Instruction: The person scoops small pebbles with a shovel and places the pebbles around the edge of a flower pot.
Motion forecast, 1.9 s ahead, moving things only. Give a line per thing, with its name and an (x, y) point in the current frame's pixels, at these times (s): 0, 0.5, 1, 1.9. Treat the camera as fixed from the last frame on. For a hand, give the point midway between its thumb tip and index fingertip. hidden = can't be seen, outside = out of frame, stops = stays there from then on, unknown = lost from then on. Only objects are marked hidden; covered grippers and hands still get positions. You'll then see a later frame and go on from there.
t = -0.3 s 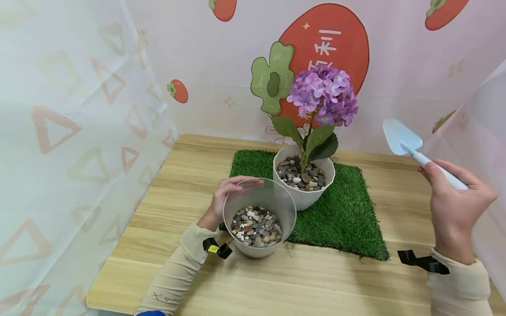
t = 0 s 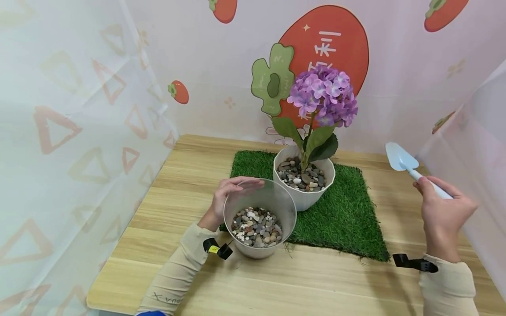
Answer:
small light blue shovel: (411, 170) (404, 189) (399, 198) (394, 203)
right hand: (421, 178) (410, 194) (406, 204) (395, 213)

